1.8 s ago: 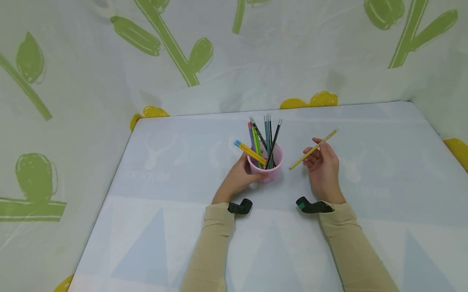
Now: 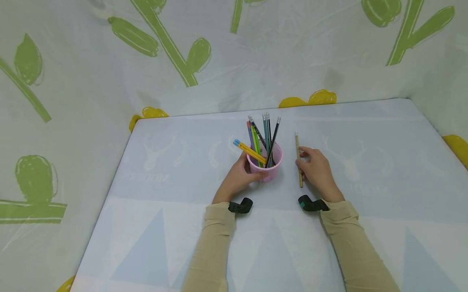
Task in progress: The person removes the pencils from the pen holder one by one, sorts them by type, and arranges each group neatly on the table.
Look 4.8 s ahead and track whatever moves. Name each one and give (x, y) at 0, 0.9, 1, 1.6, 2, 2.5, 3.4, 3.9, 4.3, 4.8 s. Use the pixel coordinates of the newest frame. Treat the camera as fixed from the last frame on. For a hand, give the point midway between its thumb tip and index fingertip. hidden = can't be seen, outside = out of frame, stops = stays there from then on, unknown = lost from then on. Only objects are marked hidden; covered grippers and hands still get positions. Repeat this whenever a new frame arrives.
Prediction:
left hand: (261, 160) (260, 161) (260, 161) (261, 160) (260, 160) (260, 161) (253, 158) (251, 154) (250, 150) (247, 150)
right hand: (298, 154) (302, 146) (300, 144) (282, 145) (272, 151) (266, 157) stops

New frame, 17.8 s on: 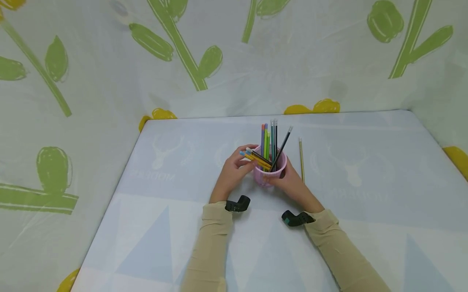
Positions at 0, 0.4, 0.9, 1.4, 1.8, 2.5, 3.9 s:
yellow pencil with blue eraser: (255, 161) (257, 163) (257, 162) (259, 162) (254, 158) (223, 144) (235, 158)
left hand: (257, 157) (256, 156) (257, 154) (257, 155) (248, 155) (212, 133) (231, 159)

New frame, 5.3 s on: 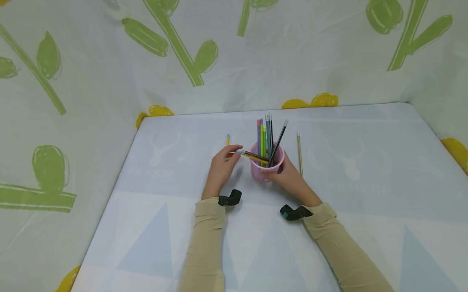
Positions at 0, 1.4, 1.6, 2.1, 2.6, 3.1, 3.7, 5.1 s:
black and silver striped pencil: (278, 144) (278, 144) (278, 144) (278, 145) (285, 150) (293, 149) (294, 150) (297, 153)
left hand: (239, 150) (253, 147) (253, 147) (254, 148) stops
right hand: (266, 159) (265, 160) (267, 158) (272, 150) (274, 154) (288, 149) (296, 147) (298, 146)

